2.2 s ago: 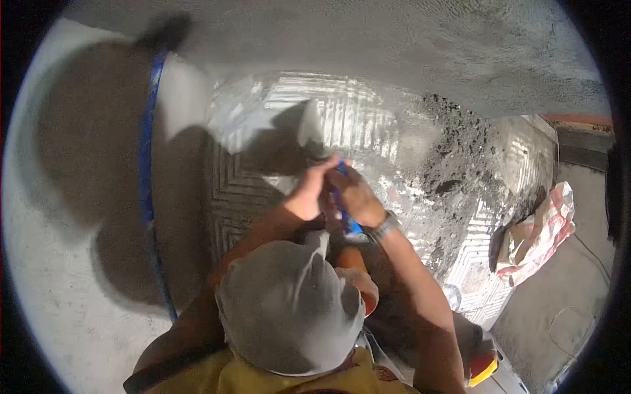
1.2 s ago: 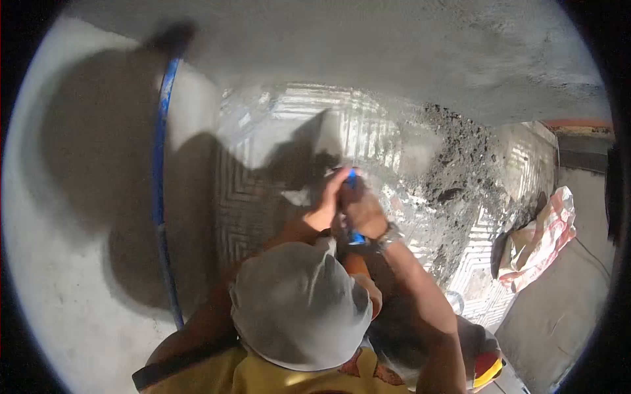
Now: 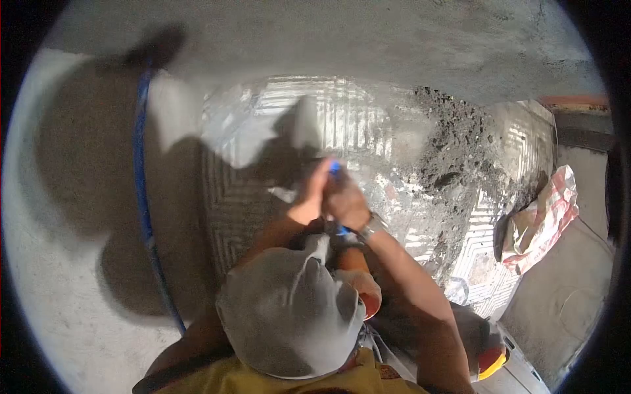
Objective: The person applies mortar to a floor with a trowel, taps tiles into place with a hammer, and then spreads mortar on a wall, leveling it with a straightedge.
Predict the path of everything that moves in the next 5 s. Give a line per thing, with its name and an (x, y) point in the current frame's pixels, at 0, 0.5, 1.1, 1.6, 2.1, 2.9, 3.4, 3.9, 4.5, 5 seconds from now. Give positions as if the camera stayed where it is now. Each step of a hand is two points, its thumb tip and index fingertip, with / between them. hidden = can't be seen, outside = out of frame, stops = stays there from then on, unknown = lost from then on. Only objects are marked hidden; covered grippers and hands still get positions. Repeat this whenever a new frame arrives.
pointed trowel with blue handle: (323, 161) (326, 157) (323, 171) (322, 170) (331, 168) (294, 172) (288, 173) (264, 174) (317, 144) (334, 145)
left hand: (319, 157)/(335, 161) (324, 159)/(337, 164) (326, 176)/(339, 178) (325, 177)/(338, 183) (338, 169)/(347, 176) (306, 194)/(298, 173) (297, 178)/(292, 167) (305, 176)/(286, 165) (309, 136)/(326, 145) (334, 134)/(348, 145)
right hand: (320, 194)/(323, 186) (322, 183)/(324, 171) (327, 193)/(332, 182) (328, 195)/(335, 185) (333, 189)/(339, 180) (289, 201)/(284, 189) (292, 199)/(290, 187) (278, 195)/(274, 179) (312, 174)/(310, 156) (327, 184)/(329, 174)

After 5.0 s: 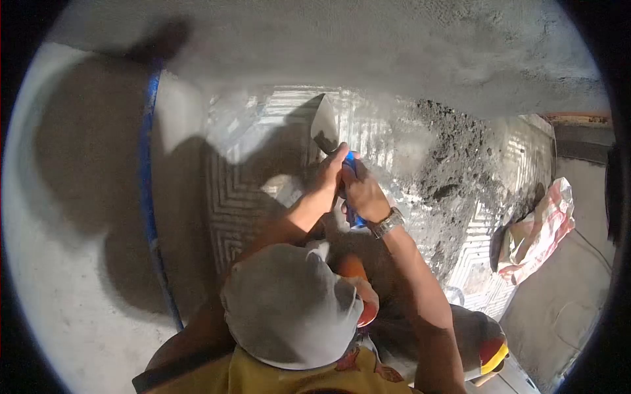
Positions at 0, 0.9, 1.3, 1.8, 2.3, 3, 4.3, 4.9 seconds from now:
pointed trowel with blue handle: (338, 156) (355, 157) (295, 154) (272, 138) (286, 135) (314, 138) (360, 148) (337, 143)
left hand: (339, 145)/(351, 157) (355, 149)/(363, 162) (307, 150)/(326, 161) (276, 132)/(294, 138) (294, 124)/(314, 134) (318, 130)/(333, 143) (358, 138)/(371, 154) (335, 132)/(353, 146)
right hand: (330, 194)/(331, 184) (344, 194)/(346, 179) (302, 194)/(307, 187) (287, 178)/(293, 178) (304, 174)/(309, 173) (323, 160)/(321, 153) (352, 174)/(356, 169) (342, 178)/(344, 171)

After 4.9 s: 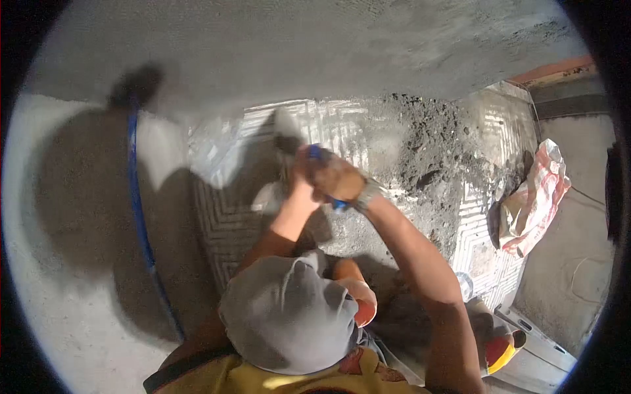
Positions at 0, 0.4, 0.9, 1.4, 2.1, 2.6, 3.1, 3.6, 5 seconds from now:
pointed trowel with blue handle: (306, 152) (361, 164) (372, 157) (296, 172) (353, 168) (357, 221) (387, 258) (371, 222) (332, 198)
left hand: (303, 142)/(322, 152) (358, 152)/(369, 163) (373, 149)/(379, 165) (307, 166)/(324, 171) (362, 166)/(364, 176) (371, 222)/(356, 224) (294, 239)/(291, 236) (293, 237)/(290, 232) (287, 236)/(288, 233)
right hand: (317, 184)/(319, 178) (357, 183)/(358, 171) (374, 175)/(373, 173) (350, 196)/(352, 186) (352, 183)/(350, 189) (364, 240)/(364, 235) (401, 251)/(407, 249) (394, 230)/(394, 226) (352, 212)/(354, 207)

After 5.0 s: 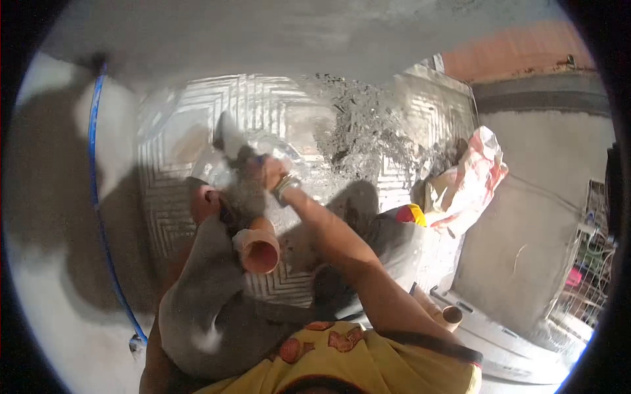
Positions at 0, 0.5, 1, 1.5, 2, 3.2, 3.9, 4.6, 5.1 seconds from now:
pointed trowel with blue handle: (250, 159) (295, 199) (236, 131) (301, 137) (348, 153) (368, 143) (363, 128) (300, 168) (285, 180)
right hand: (267, 172)/(270, 169) (313, 205)/(315, 200) (244, 142)/(252, 140) (304, 144)/(308, 145) (339, 152)/(342, 158) (370, 151)/(371, 143) (363, 139)/(359, 131) (304, 178)/(302, 171) (286, 181)/(290, 176)

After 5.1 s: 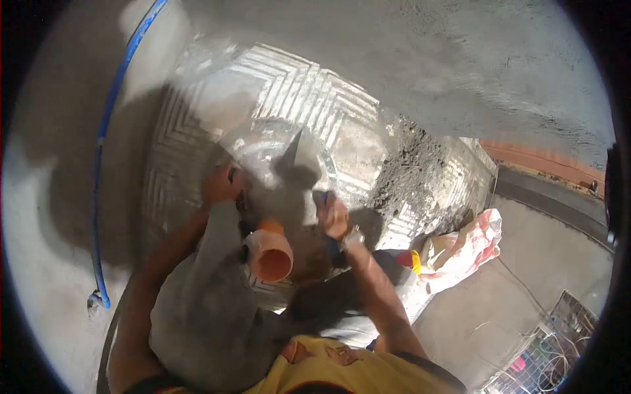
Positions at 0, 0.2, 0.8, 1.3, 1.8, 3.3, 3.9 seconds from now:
pointed trowel with blue handle: (317, 192) (327, 137) (327, 198) (338, 163) (343, 161) (357, 177) (333, 165)
right hand: (319, 194)/(324, 189) (326, 163)/(327, 158) (330, 197)/(334, 192) (340, 182)/(337, 171) (349, 181)/(353, 170) (357, 194)/(359, 180) (337, 186)/(337, 179)

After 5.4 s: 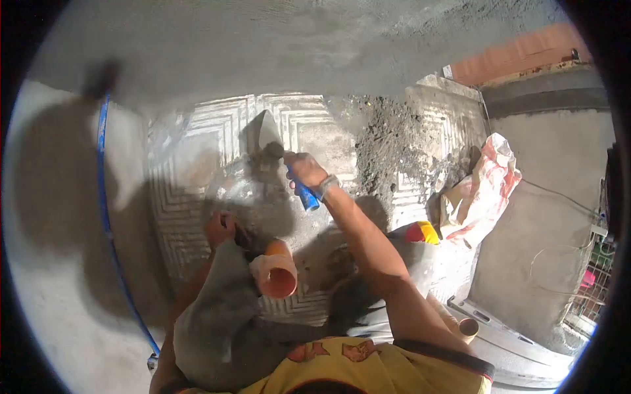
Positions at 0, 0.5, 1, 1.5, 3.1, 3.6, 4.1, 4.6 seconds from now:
pointed trowel with blue handle: (285, 158) (309, 153) (310, 147) (353, 151) (362, 223) (350, 212) (384, 209) (448, 205)
left hand: (230, 216)/(226, 212) (230, 218)/(227, 215) (229, 216)/(226, 214) (230, 216)/(226, 214) (230, 215)/(227, 213) (223, 215)/(219, 216) (241, 232)/(240, 229) (366, 132)/(356, 129)
right hand: (299, 171)/(297, 165) (312, 161)/(308, 158) (313, 152)/(310, 152) (346, 152)/(339, 157) (358, 226)/(358, 221) (344, 218)/(345, 215) (388, 214)/(389, 221) (451, 202)/(443, 209)

